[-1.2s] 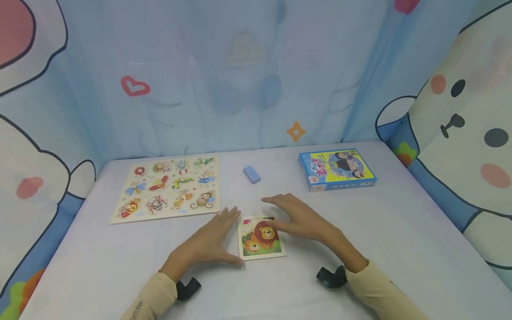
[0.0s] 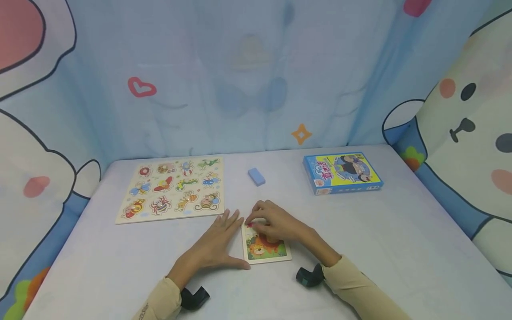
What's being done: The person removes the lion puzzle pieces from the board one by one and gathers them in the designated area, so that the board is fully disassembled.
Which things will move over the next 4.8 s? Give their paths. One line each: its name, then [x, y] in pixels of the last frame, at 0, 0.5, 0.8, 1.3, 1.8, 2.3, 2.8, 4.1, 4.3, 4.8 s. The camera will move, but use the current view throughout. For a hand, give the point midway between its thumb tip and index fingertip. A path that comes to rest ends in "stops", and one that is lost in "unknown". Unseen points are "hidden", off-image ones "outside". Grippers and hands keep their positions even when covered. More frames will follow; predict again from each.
jigsaw piece with pink mark: [250, 226] [251, 225] [251, 225] [251, 224] [251, 224] [252, 224] [253, 224] [300, 219] stops
right hand: [264, 224] [266, 221] [266, 220] [267, 219] [267, 221] [266, 221] [266, 220] [310, 213] stops

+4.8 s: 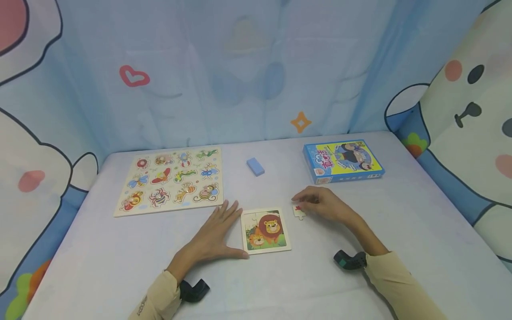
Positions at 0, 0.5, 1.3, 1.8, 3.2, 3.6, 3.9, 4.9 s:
left hand: [260, 229] [255, 231] [254, 243] unknown
right hand: [308, 202] [271, 214] [267, 220] [266, 220] [270, 218] [270, 217] [270, 216] [272, 210]

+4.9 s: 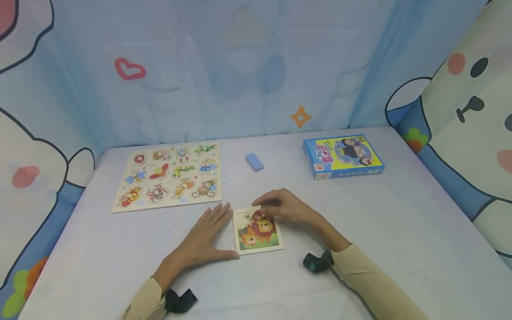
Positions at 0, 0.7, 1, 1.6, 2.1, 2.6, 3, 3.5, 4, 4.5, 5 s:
cream jigsaw piece with brown mane: [255, 214] [317, 201] [320, 204] stops
right hand: [272, 206] [328, 194] [333, 198] [331, 197] [278, 205] [275, 215] [275, 217] [275, 218] [275, 219] [276, 217] [276, 212]

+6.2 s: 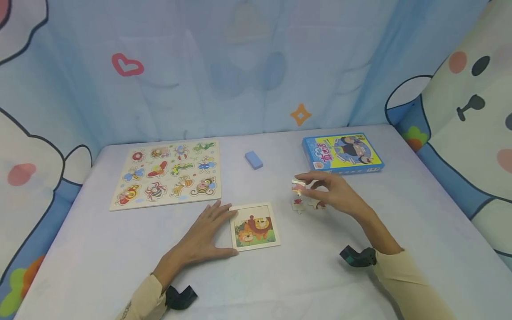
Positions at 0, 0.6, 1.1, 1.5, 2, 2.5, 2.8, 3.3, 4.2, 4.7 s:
jigsaw piece with mane and dark leaves: [298, 187] [338, 197] [338, 202] stops
right hand: [312, 185] [349, 193] [349, 199] [348, 199] [343, 190] [277, 206] [263, 219] [264, 225] stops

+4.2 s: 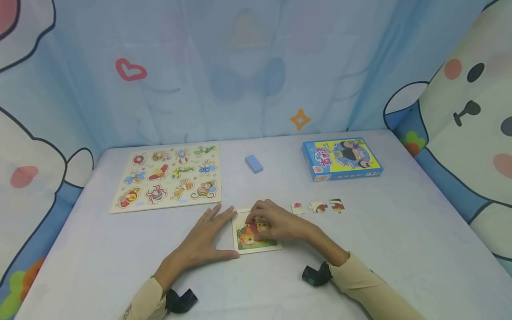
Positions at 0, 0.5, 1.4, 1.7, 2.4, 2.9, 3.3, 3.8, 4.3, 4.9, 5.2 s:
green and orange jigsaw piece: [244, 230] [244, 231] [244, 232] [244, 231] [247, 234] [246, 233] [250, 223] [290, 216] [304, 228] stops
right hand: [265, 230] [264, 228] [263, 225] [263, 224] [262, 226] [262, 226] [266, 213] [304, 208] [319, 219] stops

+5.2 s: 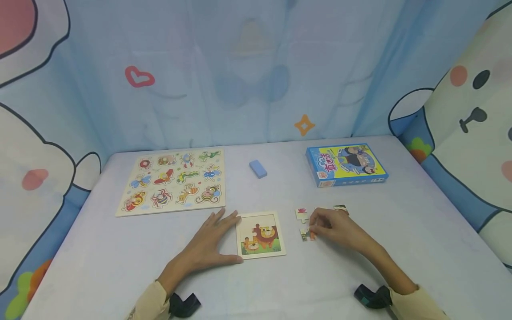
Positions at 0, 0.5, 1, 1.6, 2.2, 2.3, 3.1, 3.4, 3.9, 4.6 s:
right hand: [323, 226] [294, 216] [279, 225] [275, 227] stops

